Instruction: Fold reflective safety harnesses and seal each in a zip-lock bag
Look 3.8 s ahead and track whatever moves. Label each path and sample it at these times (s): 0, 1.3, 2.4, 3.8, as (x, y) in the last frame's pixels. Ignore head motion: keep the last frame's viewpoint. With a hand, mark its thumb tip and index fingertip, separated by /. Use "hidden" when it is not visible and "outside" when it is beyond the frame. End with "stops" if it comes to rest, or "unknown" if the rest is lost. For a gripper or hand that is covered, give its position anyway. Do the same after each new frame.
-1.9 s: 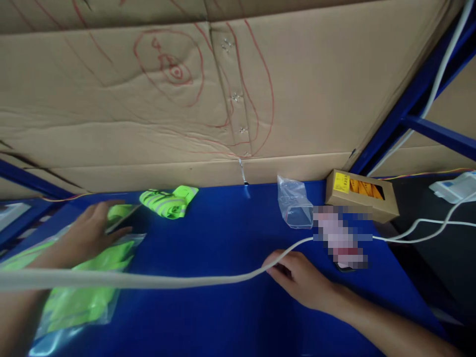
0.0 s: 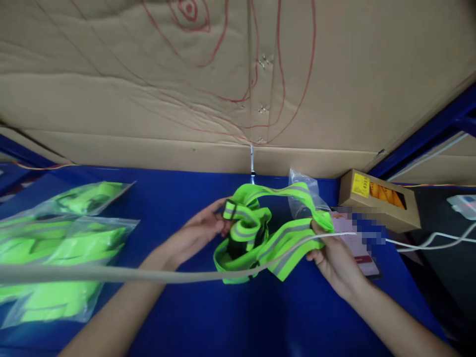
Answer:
neon green reflective safety harness: (262, 233) (226, 213) (252, 230) (248, 227)
left hand: (223, 221)/(234, 200) (154, 185)/(128, 173) (249, 256)/(240, 260) (252, 251)/(246, 265)
right hand: (307, 225)/(307, 223) (297, 233)/(301, 211) (275, 294)/(270, 254) (274, 265)/(274, 256)

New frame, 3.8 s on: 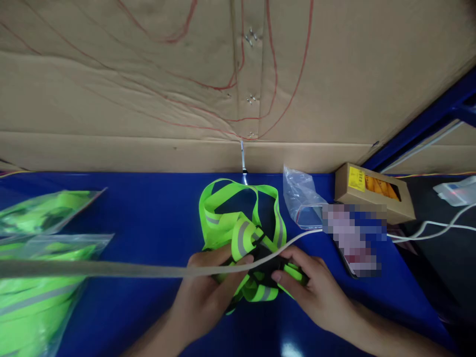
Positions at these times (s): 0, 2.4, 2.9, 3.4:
neon green reflective safety harness: (244, 238) hidden hidden (229, 331)

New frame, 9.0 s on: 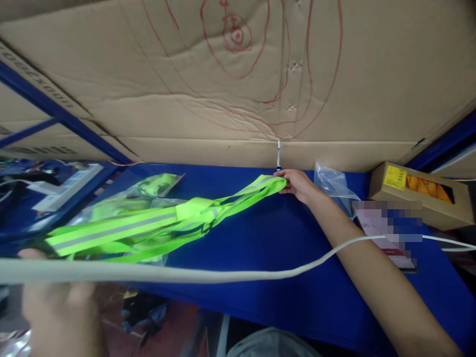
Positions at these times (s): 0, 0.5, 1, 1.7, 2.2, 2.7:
neon green reflective safety harness: (182, 218) (207, 208) (246, 225) (274, 219) (267, 231) (267, 228)
right hand: (279, 180)/(274, 175) (304, 157)/(304, 150) (286, 168)/(290, 144) (210, 242)/(210, 244) (228, 209)/(228, 207) (230, 211)/(228, 208)

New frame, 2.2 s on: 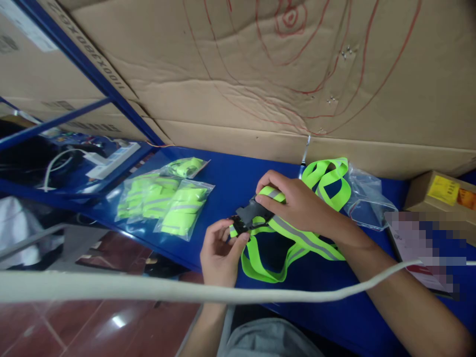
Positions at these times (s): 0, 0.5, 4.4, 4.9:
neon green reflective safety harness: (294, 223) (294, 221) (251, 229) (267, 222)
right hand: (259, 196)/(259, 194) (259, 198)/(258, 195) (275, 203)/(277, 200) (288, 199)/(284, 185)

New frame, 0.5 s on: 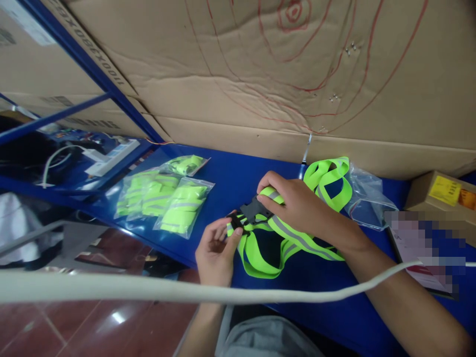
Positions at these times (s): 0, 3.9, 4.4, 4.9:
neon green reflective safety harness: (294, 220) (251, 228) (266, 221) (268, 227)
right hand: (259, 197)/(258, 194) (275, 202)/(277, 199) (289, 199)/(285, 184) (269, 298)/(266, 260)

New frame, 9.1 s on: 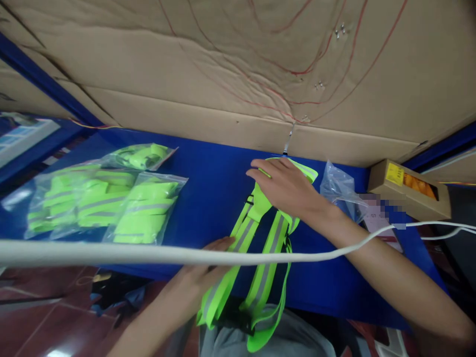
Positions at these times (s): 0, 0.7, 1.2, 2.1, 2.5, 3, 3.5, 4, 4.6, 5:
neon green reflective safety harness: (259, 233) (261, 218) (259, 218) (260, 224) (264, 226) (265, 225) (268, 231) (272, 225) (269, 248) (262, 250)
right hand: (265, 185)/(252, 182) (260, 264)/(258, 261) (254, 256)/(248, 256) (268, 315)/(258, 289) (279, 322)/(263, 308) (287, 319)/(270, 304) (289, 322)/(277, 298) (291, 279)/(288, 270) (297, 313)/(293, 296) (291, 292)/(281, 284)

